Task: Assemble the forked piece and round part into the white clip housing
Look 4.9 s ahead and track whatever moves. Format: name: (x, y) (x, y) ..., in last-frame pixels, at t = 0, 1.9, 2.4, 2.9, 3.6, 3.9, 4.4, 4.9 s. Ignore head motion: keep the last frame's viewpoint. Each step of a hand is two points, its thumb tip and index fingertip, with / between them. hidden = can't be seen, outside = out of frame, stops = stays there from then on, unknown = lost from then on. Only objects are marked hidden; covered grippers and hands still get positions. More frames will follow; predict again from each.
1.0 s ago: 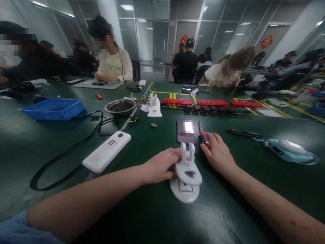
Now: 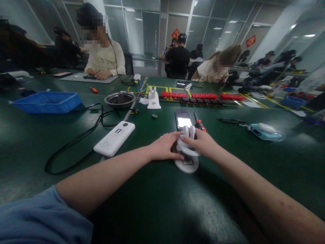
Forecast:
white clip housing: (187, 153) (247, 148) (248, 152) (232, 158) (169, 148) (171, 147) (180, 146) (198, 143)
white forked piece: (189, 133) (128, 144) stops
left hand: (184, 159)/(183, 132) (215, 221)/(235, 203) (198, 183)/(208, 158) (193, 164)/(197, 143) (163, 123)/(168, 123) (167, 123)/(170, 123) (174, 154)/(176, 130) (182, 148)/(187, 131)
right hand: (182, 137)/(184, 136) (165, 139)/(168, 126) (260, 136)/(255, 133) (236, 149)/(229, 141) (187, 140)/(183, 131) (183, 163)/(182, 165) (195, 149)/(193, 156) (198, 142)/(196, 149)

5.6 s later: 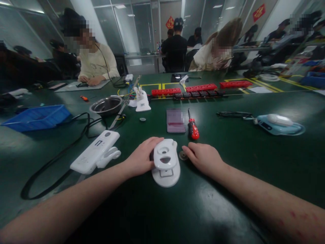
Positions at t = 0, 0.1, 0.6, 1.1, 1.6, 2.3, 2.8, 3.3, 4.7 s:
white clip housing: (166, 163) (162, 162) (155, 167) (149, 172) (160, 161) stops
white forked piece: (109, 157) (109, 157) (109, 157) (117, 145) (176, 134) (168, 138) (164, 140) (163, 138) (166, 142)
right hand: (184, 147)/(191, 155) (186, 144)/(194, 156) (100, 159)/(102, 148) (118, 153)/(113, 143) (172, 131)/(172, 130) (164, 127)/(161, 127) (151, 135)/(149, 129) (155, 143)/(154, 140) (172, 125)/(172, 124)

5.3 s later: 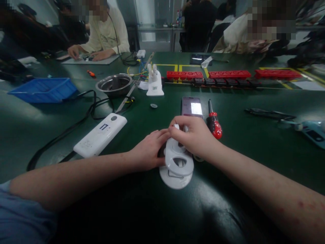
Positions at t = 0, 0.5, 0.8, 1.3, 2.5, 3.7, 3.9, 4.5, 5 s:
white clip housing: (177, 164) (178, 163) (171, 169) (169, 143) (168, 164) (171, 165) (171, 165) (165, 155) (166, 159)
white forked piece: (180, 133) (182, 137) (176, 131) hidden (168, 125) (166, 125) (165, 126) (155, 125) (157, 125)
round metal washer: (199, 159) (199, 159) (196, 157) (171, 138) (169, 148) (170, 148) (169, 148) (162, 147) (163, 147)
small screw: hidden hidden hidden hidden (204, 142) (184, 121) (173, 133) hidden hidden
left hand: (172, 161)/(177, 135) (172, 160)/(176, 134) (170, 155)/(172, 141) (166, 140)/(163, 146) (162, 146)/(157, 155) (160, 148)/(156, 155) (159, 147)/(156, 154) stops
right hand: (169, 128)/(170, 134) (197, 142)/(194, 142) (203, 158)/(199, 154) (177, 134)/(176, 139) (207, 140)/(203, 137) (178, 126)/(179, 127) (172, 139)/(169, 137) (169, 144)/(164, 151) (167, 143)/(165, 142)

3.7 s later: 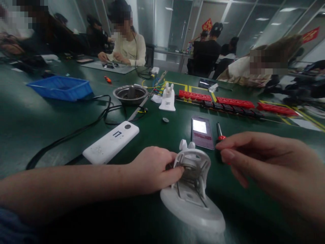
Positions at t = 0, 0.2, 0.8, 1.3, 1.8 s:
white clip housing: (192, 190) (191, 190) (188, 178) (189, 183) (190, 190)
white forked piece: (187, 146) (185, 145) (178, 144) (180, 144) (182, 147)
round metal washer: (190, 170) (188, 170) (183, 168) (184, 169) (186, 170)
small screw: (216, 148) (203, 158) hidden hidden hidden
left hand: (181, 169)/(173, 176) (179, 168)/(173, 174) (178, 164)/(172, 172) (178, 167)/(174, 172) (183, 180)/(191, 169)
right hand: (214, 154)/(211, 153) (210, 167)/(206, 164) (197, 168)/(190, 174) (192, 166)/(193, 165) (186, 169)/(183, 133)

